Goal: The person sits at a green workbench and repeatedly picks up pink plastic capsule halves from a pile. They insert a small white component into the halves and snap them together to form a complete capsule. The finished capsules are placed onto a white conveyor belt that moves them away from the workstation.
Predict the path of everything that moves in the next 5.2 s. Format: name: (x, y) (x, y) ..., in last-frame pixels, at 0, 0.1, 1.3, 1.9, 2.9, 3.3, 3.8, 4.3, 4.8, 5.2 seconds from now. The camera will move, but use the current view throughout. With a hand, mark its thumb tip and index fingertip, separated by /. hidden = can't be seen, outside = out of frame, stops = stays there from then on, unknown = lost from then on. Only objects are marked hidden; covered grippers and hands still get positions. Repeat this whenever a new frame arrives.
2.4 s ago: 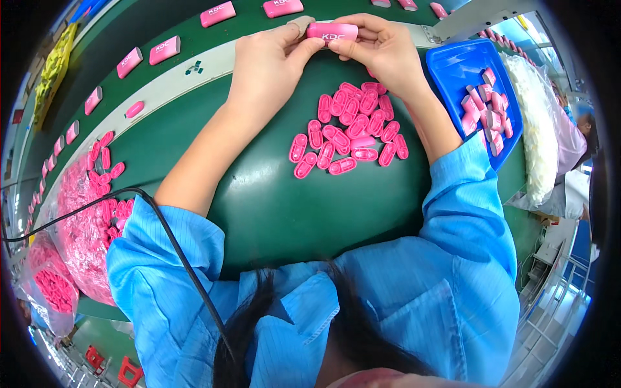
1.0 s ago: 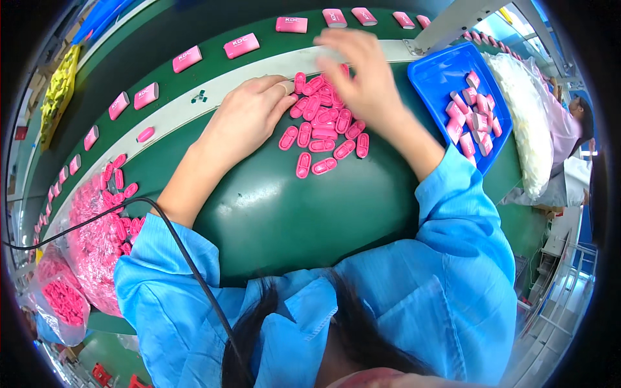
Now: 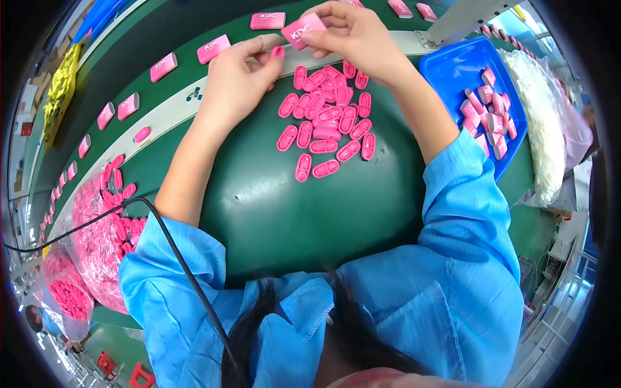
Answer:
pink KDC shell: (303, 31) (297, 37) (282, 49) (275, 14) (149, 78) stops
pink KDC shell: (353, 3) (353, 3) (353, 3) hidden (298, 53) (293, 57) (277, 63) (257, 23) (189, 53) (189, 53)
pink KDC shell: hidden hidden hidden hidden hidden hidden (323, 16) (315, 13) (310, 10) (300, 38)
pink oval cap: hidden hidden hidden (304, 77) (282, 55) (281, 44) (280, 52) hidden hidden hidden
pink oval cap: hidden hidden hidden hidden (303, 83) (303, 83) (303, 83) (303, 83) (288, 67) (272, 43)
left hand: (282, 61)/(280, 48) (282, 52)/(280, 37) (275, 61)/(265, 36) (290, 62)/(279, 49) (286, 54)/(289, 45) (285, 53)/(284, 43) (298, 67)/(281, 43) (278, 72)/(272, 41) (300, 75)/(298, 59) (279, 48)/(280, 41)
right hand: (306, 38)/(306, 28) (300, 38)/(299, 31) (296, 53)/(297, 35) (288, 2)/outside (307, 53)/(307, 41) (308, 51)/(304, 45) (305, 54)/(304, 42) (278, 17)/(282, 9) (303, 15)/(308, 6) (299, 44)/(291, 33)

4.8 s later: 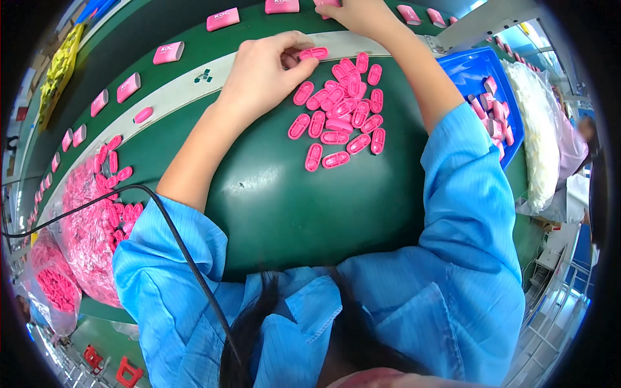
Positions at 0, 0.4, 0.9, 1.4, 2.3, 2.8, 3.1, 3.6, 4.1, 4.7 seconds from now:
pink KDC shell: (327, 4) (321, 28) (321, 34) (318, 37) (265, 22) stops
pink KDC shell: hidden hidden (334, 11) (334, 11) (318, 13) (321, 44) (317, 50) (318, 27) (283, 5) (283, 5)
pink KDC shell: hidden hidden hidden hidden hidden (357, 13) (357, 13) (339, 10) (328, 8) (325, 30)
pink oval cap: (312, 54) (299, 27) (297, 31) (293, 36) hidden hidden hidden hidden hidden hidden
pink oval cap: hidden hidden hidden (306, 95) (300, 60) (296, 37) (294, 46) (295, 25) hidden hidden
pink oval cap: hidden hidden hidden hidden (341, 44) hidden hidden hidden (341, 44) (302, 27)
left hand: (314, 65)/(313, 50) (296, 37)/(297, 30) (298, 37)/(296, 23) (303, 45)/(294, 30) (307, 69)/(305, 48) (302, 45)/(300, 40) (306, 59)/(297, 50) (316, 57)/(281, 16) (337, 45)/(341, 29) (299, 36)/(295, 18)
right hand: (320, 8)/outside (317, 35)/(309, 23) (323, 36)/(315, 25) (318, 41)/(311, 26) (321, 7)/(326, 7) (323, 49)/(318, 38) (324, 54)/(317, 41) (316, 30)/(315, 18) (329, 4)/outside (330, 35)/(326, 27)

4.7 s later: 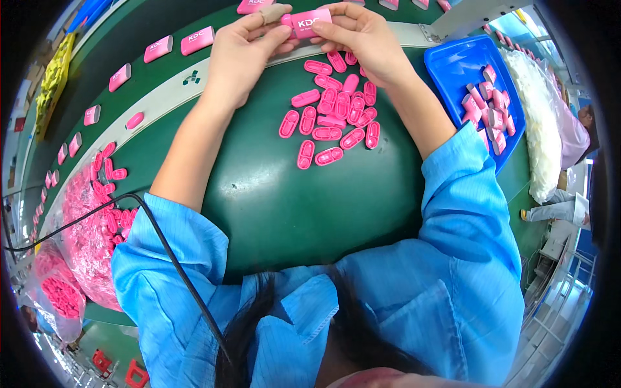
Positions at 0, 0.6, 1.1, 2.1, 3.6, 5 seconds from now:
pink KDC shell: (310, 23) (315, 26) (305, 20) (301, 27) hidden (218, 19)
pink KDC shell: hidden hidden hidden (257, 7) (221, 17) (288, 29)
pink oval cap: hidden hidden hidden (227, 25) (201, 34) (279, 28)
left hand: (284, 31)/(279, 13) (289, 30)/(286, 17) (299, 43)/(293, 24) (289, 33)/(288, 21) (199, 33)/(190, 17) (301, 52)/(282, 19)
right hand: (315, 28)/(312, 20) (321, 31)/(319, 21) (312, 27)/(315, 14) (309, 28)/(309, 18) (229, 9)/outside (308, 32)/(306, 15)

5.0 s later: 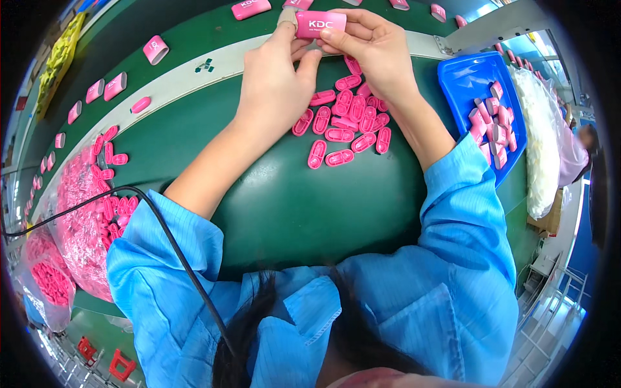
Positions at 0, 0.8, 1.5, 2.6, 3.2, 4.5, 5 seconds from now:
pink KDC shell: (320, 25) outside outside stops
pink KDC shell: (297, 3) (297, 3) outside outside outside (332, 21) (329, 17)
pink oval cap: hidden hidden hidden (323, 49) (308, 19) stops
left hand: (318, 51)/(301, 16) (329, 83)/(320, 34) (326, 106)/(334, 78) (318, 62)/(319, 46) (313, 26)/(315, 19) (313, 24)/(312, 14) (307, 35)/(308, 10)
right hand: (326, 31)/(325, 15) outside (303, 7)/outside (356, 3)/outside (324, 26)/(322, 18) (333, 31)/(333, 21) (334, 30)/(335, 14)

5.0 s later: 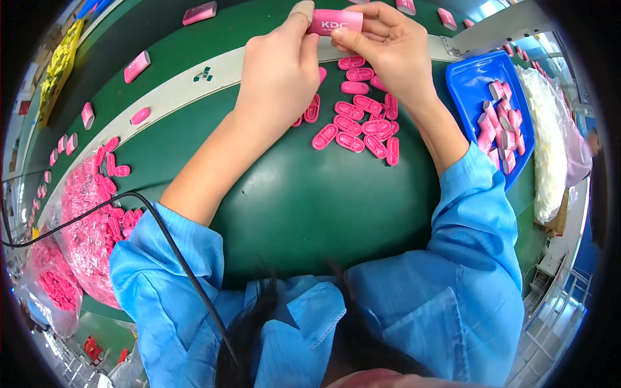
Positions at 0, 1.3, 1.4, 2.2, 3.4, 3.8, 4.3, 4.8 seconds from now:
pink KDC shell: (336, 22) (116, 83) stops
pink KDC shell: outside outside outside (321, 1) (331, 21) (327, 28) (317, 32) (262, 11)
pink KDC shell: hidden hidden hidden hidden hidden (309, 5) (309, 5) (293, 1)
pink oval cap: (320, 76) (320, 76) (320, 76) (319, 85) (309, 16) (307, 22) (302, 28) hidden
left hand: (312, 41)/(313, 14) outside/(338, 17) outside/(349, 27) (308, 79)/(328, 73) (306, 24)/(307, 9) (309, 32)/(303, 16) (306, 39)/(298, 9) (251, 7)/(242, 5)
right hand: (340, 35)/(341, 18) (315, 23)/(308, 11) (322, 30)/(315, 15) (315, 2)/outside (335, 27)/(331, 13) (334, 30)/(330, 16) (328, 33)/(325, 18) outside

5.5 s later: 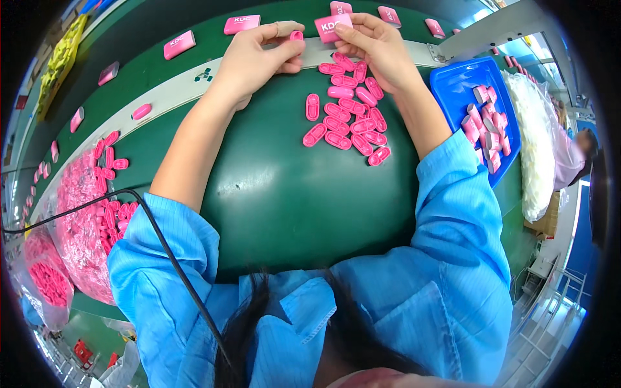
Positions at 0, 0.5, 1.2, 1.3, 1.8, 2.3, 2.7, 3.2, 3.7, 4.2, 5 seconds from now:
pink KDC shell: (333, 27) (320, 39) (292, 10) (278, 10) (263, 12) (340, 6) (410, 36) (475, 84) stops
pink KDC shell: hidden hidden hidden hidden hidden hidden (340, 13) (343, 22) (349, 39) (349, 40) (345, 44)
pink oval cap: (296, 37) (300, 35) (270, 14) (260, 13) (231, 13) (242, 9) (303, 17) (308, 31) (314, 35) (322, 32) (320, 36)
left hand: (300, 45)/(302, 31) (300, 41)/(299, 25) (274, 22)/(265, 4) (266, 20)/(262, 0) (216, 5)/outside (246, 9)/outside (297, 14)/(300, 6) (308, 31)/(307, 20) (317, 41)/(318, 35) (327, 40)/(319, 30) (326, 49)/(316, 31)
right hand: (341, 29)/(337, 23) (331, 41)/(328, 30) (299, 13)/(302, 10) (284, 6)/(290, 4) (267, 8)/outside (347, 18)/(350, 3) (467, 68)/(472, 59) (338, 20)/(339, 14) (347, 44)/(342, 31) (348, 46)/(344, 31) (347, 50)/(345, 30)

